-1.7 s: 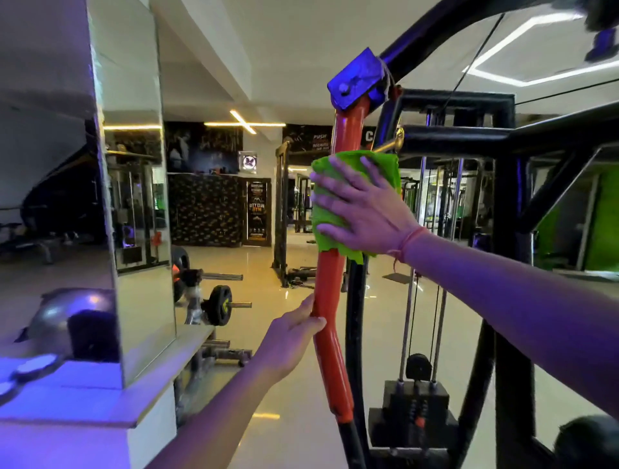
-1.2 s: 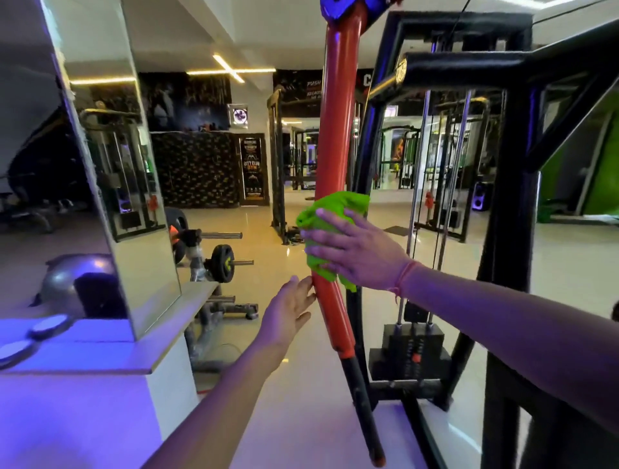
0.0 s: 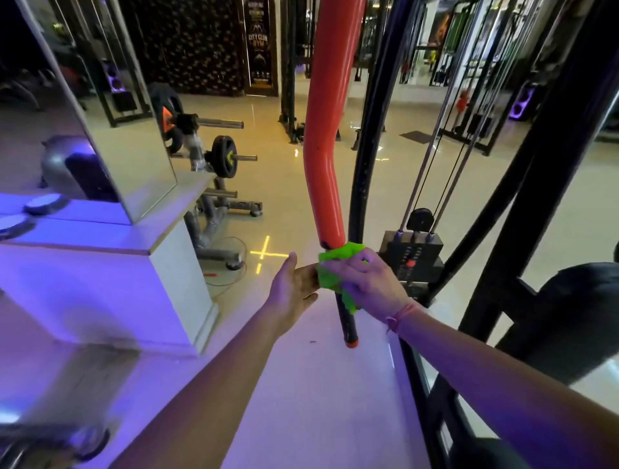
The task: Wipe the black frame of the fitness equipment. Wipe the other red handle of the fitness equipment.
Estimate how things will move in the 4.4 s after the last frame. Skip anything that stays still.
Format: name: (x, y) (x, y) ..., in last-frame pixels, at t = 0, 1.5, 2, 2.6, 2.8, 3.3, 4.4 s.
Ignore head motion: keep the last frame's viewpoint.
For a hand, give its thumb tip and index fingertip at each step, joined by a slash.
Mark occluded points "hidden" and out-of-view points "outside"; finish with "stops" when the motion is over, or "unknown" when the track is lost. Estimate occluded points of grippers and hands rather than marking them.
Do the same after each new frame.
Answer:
green cleaning cloth: (340, 271) (373, 364) (373, 375) (371, 351) (363, 348) (302, 388) (273, 274)
left hand: (296, 254)/(328, 266) (327, 287)/(348, 295) (329, 309)/(349, 313) (328, 313)/(344, 313) (334, 319)/(344, 321) (301, 368)/(299, 358) (269, 257)/(274, 274)
right hand: (346, 274)/(327, 261) (377, 367)/(374, 363) (377, 371)/(371, 358) (373, 349)/(374, 327) (368, 346)/(365, 323) (306, 383)/(295, 364) (286, 270)/(286, 276)

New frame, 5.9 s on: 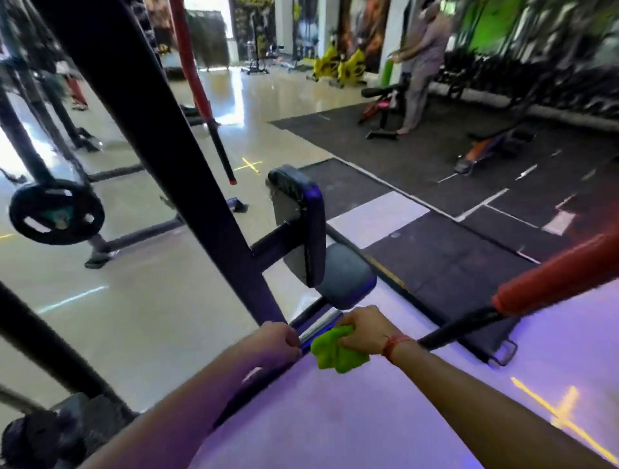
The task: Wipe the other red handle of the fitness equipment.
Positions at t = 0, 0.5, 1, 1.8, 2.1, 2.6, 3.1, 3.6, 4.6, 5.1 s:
green cleaning cloth: (337, 350) (418, 49) outside outside outside outside outside outside hidden hidden
left hand: (295, 352)/(296, 354) (380, 45)/(379, 50) outside outside outside outside outside outside unknown
right hand: (344, 339)/(337, 330) (442, 9)/outside unknown

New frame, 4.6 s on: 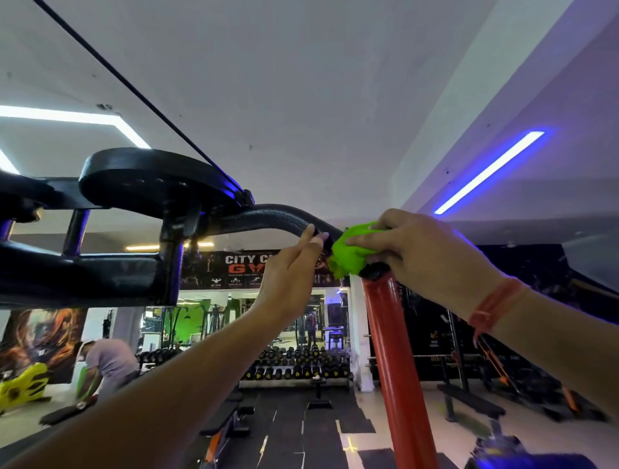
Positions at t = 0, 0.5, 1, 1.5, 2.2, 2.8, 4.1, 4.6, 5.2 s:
green cleaning cloth: (352, 250) (367, 267) (385, 329) (397, 411) (418, 444) outside outside outside outside
left hand: (317, 235)/(330, 229) (328, 248)/(343, 255) (340, 310)/(371, 322) (338, 391)/(377, 406) outside outside outside outside outside
right hand: (372, 255)/(346, 242) (393, 272)/(362, 264) (407, 339)/(380, 331) (415, 413)/(384, 392) (444, 448)/(406, 423) outside outside outside outside

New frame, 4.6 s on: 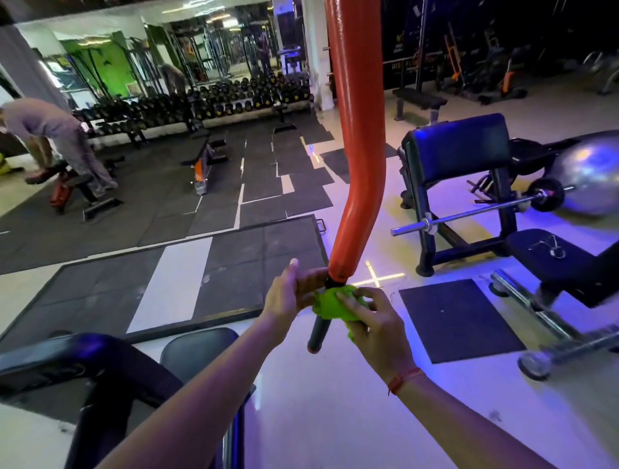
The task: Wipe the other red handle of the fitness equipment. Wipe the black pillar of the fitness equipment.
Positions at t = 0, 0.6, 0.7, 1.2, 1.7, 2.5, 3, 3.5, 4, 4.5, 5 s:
green cleaning cloth: (337, 303) (332, 300) (330, 316) (340, 315) (358, 321) (315, 348) (321, 363) (317, 383) (197, 310) outside outside
left hand: (293, 262)/(326, 275) (297, 279)/(318, 297) (295, 279)/(324, 294) (309, 283)/(334, 299) (306, 285)/(336, 298) (294, 306)/(322, 317) (292, 320)/(321, 331) (310, 338)/(313, 343) (155, 316)/(162, 318) outside outside
right hand: (347, 314)/(340, 290) (339, 318)/(336, 290) (335, 328)/(328, 301) (344, 322)/(340, 297) (358, 321)/(368, 302) (314, 355)/(312, 345) (325, 368)/(329, 362) (330, 382)/(310, 375) (217, 294)/(183, 295) outside outside

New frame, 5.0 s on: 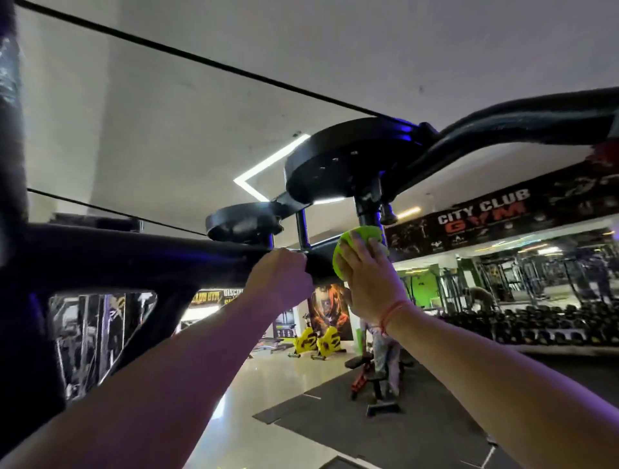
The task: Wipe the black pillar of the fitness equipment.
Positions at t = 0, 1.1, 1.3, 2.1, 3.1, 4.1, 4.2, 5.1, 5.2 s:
green cleaning cloth: (356, 251) (291, 255) (287, 253) (268, 258) (247, 260) (155, 257) (108, 278) (23, 388) (18, 448)
left hand: (301, 275)/(300, 275) (278, 261)/(271, 261) (263, 258)/(256, 261) (214, 260)/(212, 247) (153, 282)/(147, 242) outside outside outside outside
right hand: (344, 281)/(341, 249) (301, 265)/(292, 247) (283, 260)/(276, 250) (256, 265)/(254, 246) (223, 261)/(229, 244) (128, 280)/(124, 239) (101, 314)/(62, 277) (3, 446)/outside outside

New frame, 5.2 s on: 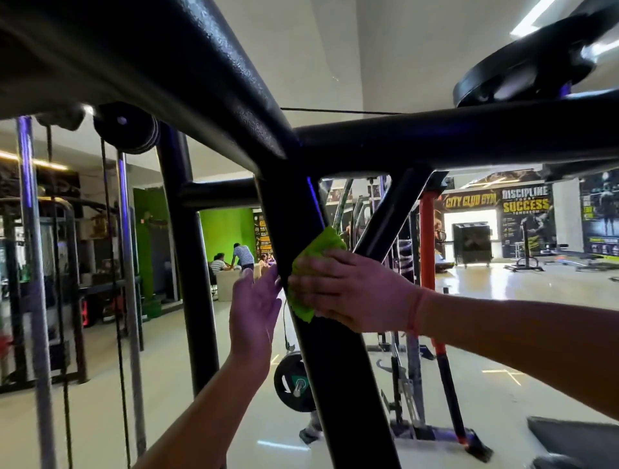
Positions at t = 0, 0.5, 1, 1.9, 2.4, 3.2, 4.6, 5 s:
green cleaning cloth: (315, 272) (332, 276) (371, 248) (359, 274) (344, 355) (361, 446) outside outside
left hand: (253, 273)/(279, 263) (265, 280)/(283, 268) (310, 318)/(306, 272) (301, 305)/(307, 275) (293, 318)/(301, 290) (307, 379)/(319, 346) outside/(357, 457) outside
right hand: (317, 306)/(295, 288) (329, 310)/(308, 285) (372, 269)/(354, 244) (347, 302)/(337, 270) (334, 396)/(318, 360) outside/(337, 436) outside outside

